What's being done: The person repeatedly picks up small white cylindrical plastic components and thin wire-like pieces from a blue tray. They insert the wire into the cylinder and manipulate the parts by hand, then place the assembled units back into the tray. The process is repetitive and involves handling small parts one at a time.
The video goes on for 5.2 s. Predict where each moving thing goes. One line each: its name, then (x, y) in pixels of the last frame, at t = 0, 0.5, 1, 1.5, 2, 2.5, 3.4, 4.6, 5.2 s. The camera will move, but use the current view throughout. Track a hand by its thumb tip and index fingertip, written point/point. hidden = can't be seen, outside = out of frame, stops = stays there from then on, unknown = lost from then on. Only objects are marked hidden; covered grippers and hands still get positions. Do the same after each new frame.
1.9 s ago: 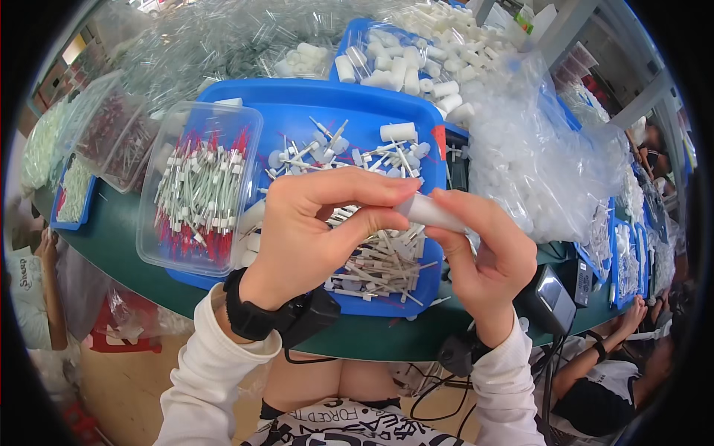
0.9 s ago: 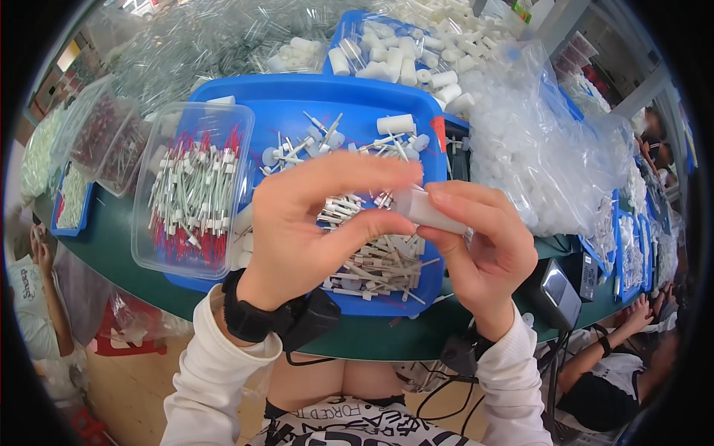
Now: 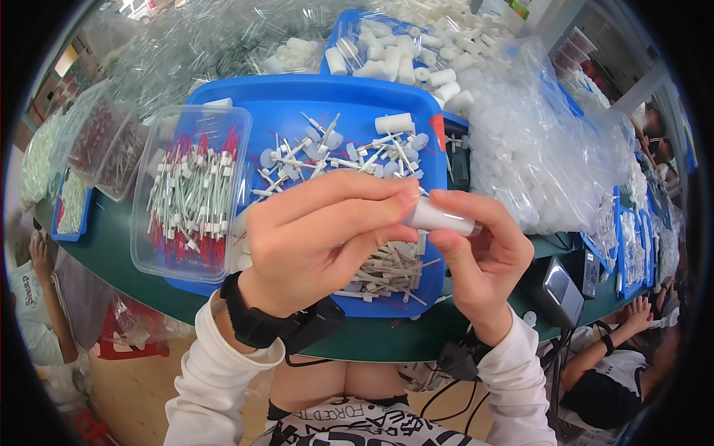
white cylinder assembly in clear tube with cap: (441, 217) (426, 205) (432, 209) (463, 224) (471, 222) (465, 226) (466, 229) (434, 231) (429, 192)
left hand: (395, 232)/(404, 203) (391, 218)/(393, 166) (388, 215)/(407, 194) (399, 199)/(403, 136) (404, 209)/(412, 171) (409, 212)/(414, 178) (396, 201)/(405, 176) (409, 245)/(424, 196) (389, 208)/(388, 158)
right hand: (430, 240)/(443, 195) (420, 233)/(435, 189) (421, 222)/(439, 195) (498, 181)/(457, 239) (504, 185)/(467, 240) (490, 179)/(455, 220) (486, 172)/(456, 219) (442, 214)/(421, 226) (469, 211)/(469, 194)

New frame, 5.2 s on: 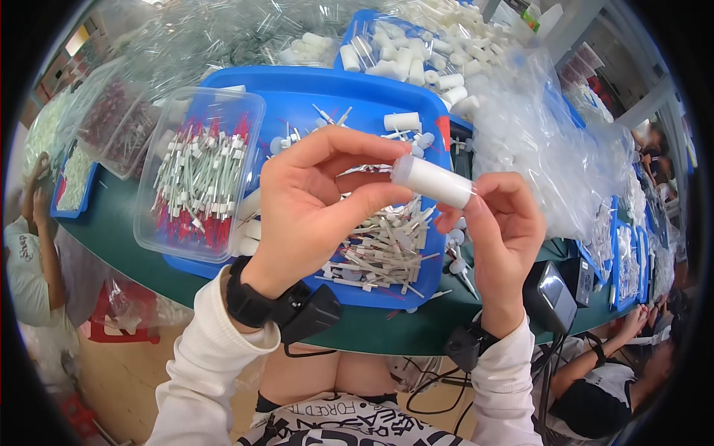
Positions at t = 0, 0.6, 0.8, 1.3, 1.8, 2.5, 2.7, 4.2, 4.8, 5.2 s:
white cylinder assembly in clear tube with cap: (433, 182) (81, 338) (199, 343) hidden hidden hidden hidden hidden hidden hidden
wire stem with grey cap: hidden hidden hidden hidden hidden (413, 146) (388, 117) (418, 164) (414, 182) (410, 167)
white foam cylinder: hidden hidden hidden hidden hidden hidden (399, 24) (466, 180) (457, 196) (452, 181)
left hand: (394, 195)/(397, 147) (78, 356)/(62, 325) (188, 343)/(184, 333) (253, 361)/(255, 354) (388, 156)/(392, 119) (404, 163)/(403, 139) (371, 131)/(371, 112) (396, 166)/(401, 141) (396, 165)/(406, 169) (395, 172)/(411, 151)
right hand: (470, 203)/(471, 188) (510, 162)/(487, 165) (489, 166)/(471, 169) (450, 187)/(445, 181) (391, 148)/(396, 136) (408, 50)/(424, 54) (391, 31)/(407, 35) (451, 189)/(454, 158) (438, 203)/(451, 175) (449, 196)/(455, 165)

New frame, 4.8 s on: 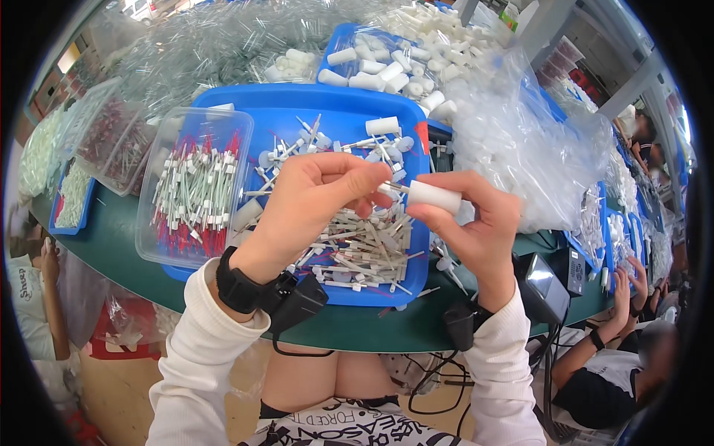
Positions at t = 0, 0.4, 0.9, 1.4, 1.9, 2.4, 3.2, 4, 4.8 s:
wire stem with grey cap: (393, 187) (388, 173) (395, 183) (344, 128) (355, 149) (360, 158) (392, 180) (399, 179) (394, 195)
white foam cylinder: (435, 197) (429, 184) (417, 191) (365, 125) (380, 152) (388, 165) (420, 188) (429, 188) (425, 204)
clear plastic tube: hidden hidden hidden hidden hidden (439, 178) (426, 190) (432, 189) (427, 205)
left hand: (375, 173)/(385, 176) (373, 179)/(388, 158) (379, 199)/(385, 172) (355, 146)/(346, 114) (365, 156)/(367, 135) (372, 163)/(374, 148) (373, 196)/(384, 167) (381, 196)/(395, 161) (382, 210)/(391, 173)
right hand: (417, 205)/(427, 178) (426, 197)/(431, 168) (412, 213)/(417, 177) (380, 207)/(394, 174) (457, 181)/(457, 137) (418, 194)/(425, 152) (411, 201)/(420, 170) (414, 202)/(425, 167) (407, 214)/(420, 179)

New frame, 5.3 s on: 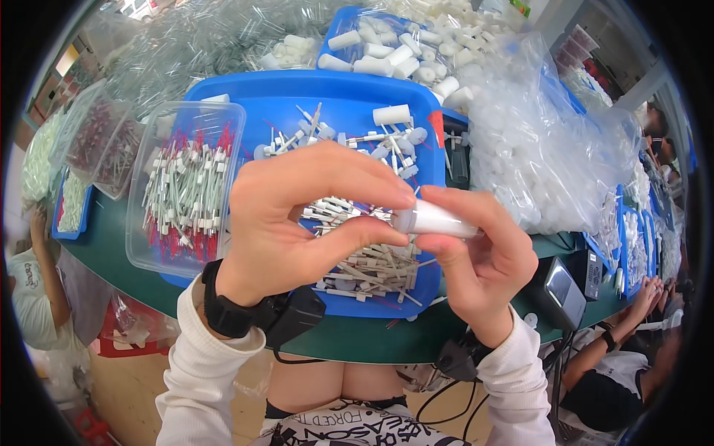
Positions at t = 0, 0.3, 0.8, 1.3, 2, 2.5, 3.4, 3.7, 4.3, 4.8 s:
wire stem with grey cap: (404, 216) (414, 212) (402, 188) (403, 197) (498, 192) (468, 190) (410, 187) (389, 166) (361, 168) (179, 357)
white foam cylinder: (443, 220) (449, 217) (439, 201) (438, 206) (487, 214) (482, 221) (420, 212) (427, 171) (375, 208) (191, 367)
clear plastic tube: (445, 221) (450, 218) (442, 204) (441, 207) (487, 214) (482, 221) (420, 212) (428, 171) (375, 210) (191, 367)
left hand: (382, 233)/(394, 201) (391, 227)/(406, 200) (387, 206)/(391, 169) (383, 219)/(389, 176) (393, 186)/(398, 141) (392, 185)/(399, 158) (400, 213)/(411, 146) (382, 191)/(382, 137) (365, 205)/(351, 157) (178, 364)/(176, 349)
right hand: (416, 235)/(435, 191) (420, 229)/(437, 187) (418, 222)/(430, 174) (420, 217)/(428, 185) (515, 171)/(489, 241) (503, 183)/(486, 251) (459, 191)/(405, 171) (473, 186)/(467, 154) (389, 255)/(393, 242) (437, 201)/(405, 215)

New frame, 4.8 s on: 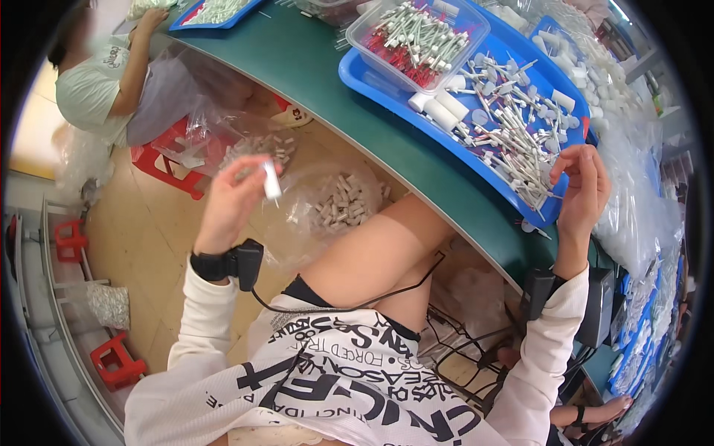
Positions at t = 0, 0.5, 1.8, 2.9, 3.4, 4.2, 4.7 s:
white foam cylinder: (563, 100) (563, 100) (598, 144) (600, 150) (601, 142) (575, 143) (569, 103)
wire stem with grey cap: hidden hidden hidden (576, 118) (572, 116) (561, 135) (555, 94)
left hand: (261, 171)/(269, 158) (344, 207)/(328, 203) (529, 91)/(535, 85) (563, 109)/(570, 103) (560, 100)/(563, 100) (560, 124)/(566, 124) (558, 102)/(557, 90)
right hand: (589, 150)/(565, 150) (616, 164)/(607, 160) (589, 148)/(593, 134) (588, 161)/(598, 141) (601, 155)/(611, 134) (571, 157)/(581, 146) (465, 178)/(481, 130)

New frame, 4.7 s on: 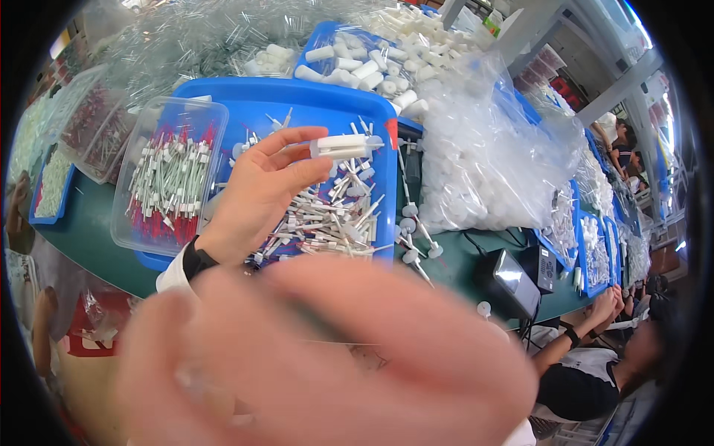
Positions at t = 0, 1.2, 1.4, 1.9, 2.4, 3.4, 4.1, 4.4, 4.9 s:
white foam cylinder: (343, 146) (314, 132) (316, 132) (321, 139) (326, 148) (331, 165) (345, 171) (369, 179) (371, 186)
wire stem with grey cap: (321, 147) (291, 140) (291, 140) (295, 146) (299, 152) (306, 165) (319, 167) (342, 173) (347, 181)
clear plastic tube: hidden hidden hidden hidden hidden (386, 171) (378, 177) (377, 181) (375, 187)
left hand: (324, 159)/(327, 135) (306, 146)/(307, 129) (310, 140)/(313, 124) (318, 149)/(314, 135) (329, 160)/(321, 138) (329, 167)/(337, 152) (331, 172)/(340, 159) (329, 179)/(335, 158) (329, 190)/(339, 170)
right hand: (231, 365)/(202, 343) (368, 63)/(373, 60) (370, 61)/(380, 60) (373, 62)/(382, 46) (424, 56)/(417, 34) (378, 197)/(383, 167) (377, 194)/(389, 162) (377, 199)/(388, 163) (367, 201)/(366, 170)

